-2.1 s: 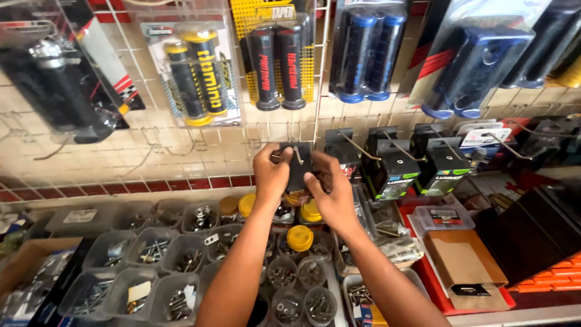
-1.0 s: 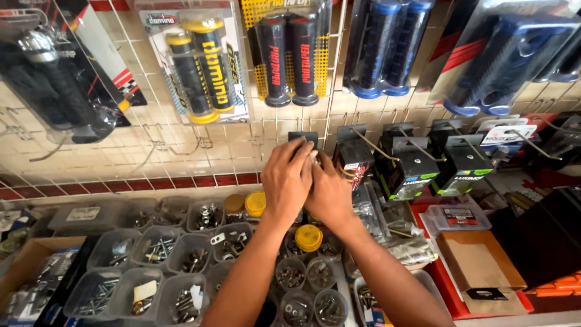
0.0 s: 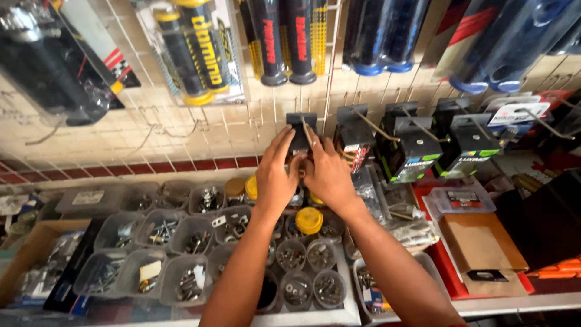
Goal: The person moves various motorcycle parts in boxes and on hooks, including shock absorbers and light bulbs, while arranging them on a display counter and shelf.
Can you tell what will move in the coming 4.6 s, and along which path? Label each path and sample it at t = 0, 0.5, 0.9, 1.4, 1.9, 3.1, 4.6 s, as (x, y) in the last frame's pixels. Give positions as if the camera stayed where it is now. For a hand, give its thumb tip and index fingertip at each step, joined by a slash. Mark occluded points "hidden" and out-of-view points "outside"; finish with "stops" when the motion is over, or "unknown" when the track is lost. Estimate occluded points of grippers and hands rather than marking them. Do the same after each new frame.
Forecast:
black box with yellow spring picture: (300, 142) (305, 148) (305, 147) (308, 148) (308, 148) (323, 163) hidden
left hand: (300, 156)/(291, 130) (304, 162)/(296, 135) (319, 167)/(301, 139) (321, 169)/(302, 137) (321, 174)/(295, 138) (269, 290)/(227, 266) unknown
right hand: (308, 160)/(308, 122) (341, 170)/(350, 146) (346, 165)/(360, 133) (340, 161)/(355, 129) (340, 177)/(364, 137) (278, 298)/(271, 267) unknown

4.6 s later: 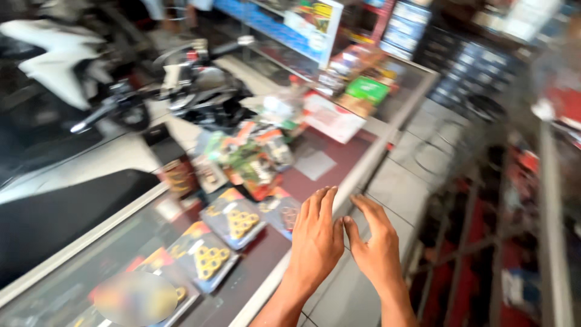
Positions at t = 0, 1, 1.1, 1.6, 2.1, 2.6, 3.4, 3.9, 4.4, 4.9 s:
black box with yellow spring picture: (172, 165) (172, 165) (176, 142) (160, 147) (219, 123) (295, 153) (412, 233) (513, 293) outside outside
left hand: (338, 222)/(332, 187) (226, 132)/(192, 111) (203, 126)/(153, 107) (187, 135)/(160, 124) (257, 108)/(209, 89) (343, 156)/(297, 128) (446, 251)/(433, 198) (566, 321)/(569, 269) outside outside
right hand: (349, 218)/(354, 197) (228, 124)/(216, 104) (207, 116)/(193, 88) (190, 121)/(164, 84) (243, 96)/(227, 52) (327, 131)/(321, 88) (460, 194)/(457, 193) outside outside outside

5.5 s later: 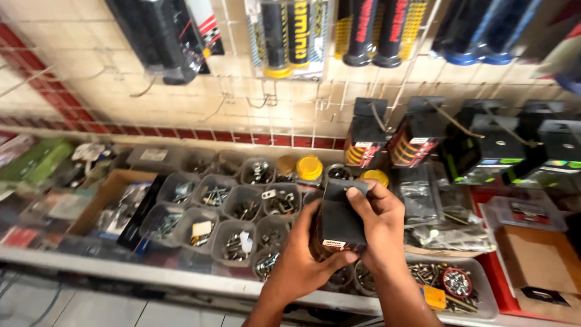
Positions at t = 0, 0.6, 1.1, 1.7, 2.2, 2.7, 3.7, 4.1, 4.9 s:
black box with yellow spring picture: (365, 134) (365, 134) (365, 134) (373, 133) (375, 138) (386, 150) (437, 147) (441, 157) (492, 176)
black box with yellow spring picture: (341, 220) (348, 186) (346, 200) (356, 207) (364, 209) (364, 209) (341, 217) (347, 216) (375, 203)
left hand: (356, 257)/(327, 202) (371, 210)/(346, 168) (367, 225)/(342, 177) (372, 240)/(344, 174) (385, 229)/(361, 166) (401, 237)/(386, 196) (325, 181)/(329, 180) (333, 172)/(326, 172) (516, 172)/(523, 131)
right hand: (352, 191)/(351, 190) (392, 159)/(405, 144) (372, 171)/(394, 137) (364, 158)/(391, 126) (369, 160)/(393, 128) (381, 173)/(407, 133) (419, 180)/(460, 136) (432, 189)/(466, 151) (488, 209)/(517, 167)

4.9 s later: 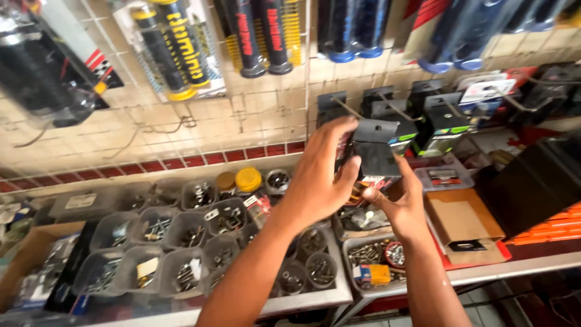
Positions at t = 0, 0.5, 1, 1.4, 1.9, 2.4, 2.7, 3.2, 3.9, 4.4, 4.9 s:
black box with yellow spring picture: (370, 162) (375, 157) (356, 146) (356, 139) (353, 138) (353, 138) (350, 138) (343, 141) stops
black box with yellow spring picture: (261, 209) (261, 209) (261, 209) (261, 209) (261, 209) (261, 209) (261, 209) (261, 209) (252, 218) (252, 213) (262, 212)
left hand: (355, 158)/(351, 123) (380, 127)/(380, 114) (363, 109)/(362, 104) (354, 103)/(351, 99) (342, 119)/(333, 108) (341, 118)/(324, 108) (336, 124)/(324, 114) (261, 153)/(261, 154) (240, 188)/(234, 189) (239, 190)/(236, 183) (255, 174)/(258, 173)
right hand: (360, 192)/(377, 152) (373, 179)/(382, 147) (355, 166)/(368, 134) (355, 158)/(376, 126) (347, 162)/(370, 117) (346, 161)/(370, 115) (340, 161)/(369, 118) (342, 176)/(370, 141) (256, 234)/(266, 203) (260, 232)/(272, 204) (280, 230)/(290, 200)

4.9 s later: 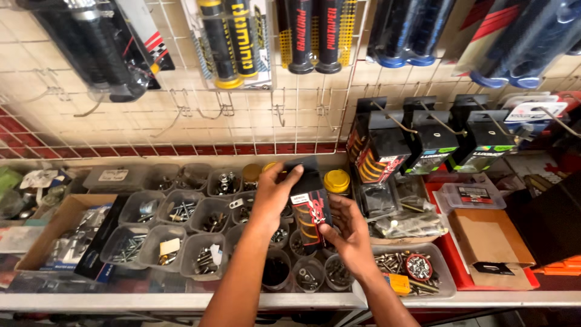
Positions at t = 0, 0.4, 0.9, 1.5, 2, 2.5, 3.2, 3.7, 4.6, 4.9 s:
black box with yellow spring picture: (381, 150) (381, 150) (381, 150) (381, 150) (381, 150) (381, 150) (381, 150) (386, 136) (389, 135) (383, 143)
black box with yellow spring picture: (309, 207) (338, 186) (351, 179) (325, 147) (322, 125) (321, 125) (323, 131) stops
left hand: (300, 169)/(302, 168) (337, 148)/(334, 152) (339, 127)/(340, 120) (320, 111)/(313, 103) (324, 118)/(309, 93) (322, 124)/(304, 97) (329, 141)/(306, 117) (384, 155)/(358, 128) (381, 129)/(363, 115) (385, 170)/(371, 143)
right hand: (320, 227)/(330, 199) (356, 196)/(363, 161) (360, 159)/(364, 129) (332, 132)/(337, 112) (330, 123)/(334, 104) (328, 127)/(342, 106) (376, 160)/(409, 130) (388, 152)/(412, 124) (387, 158)/(414, 119) (398, 185)/(430, 154)

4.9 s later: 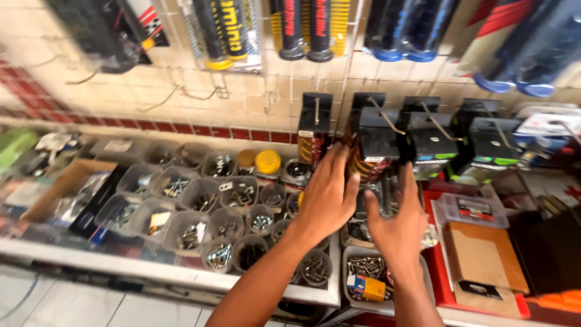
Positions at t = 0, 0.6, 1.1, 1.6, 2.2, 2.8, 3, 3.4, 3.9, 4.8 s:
left hand: (355, 176)/(344, 146) (248, 272)/(232, 246) outside outside unknown
right hand: (369, 193)/(406, 164) (260, 282)/(257, 250) outside outside unknown

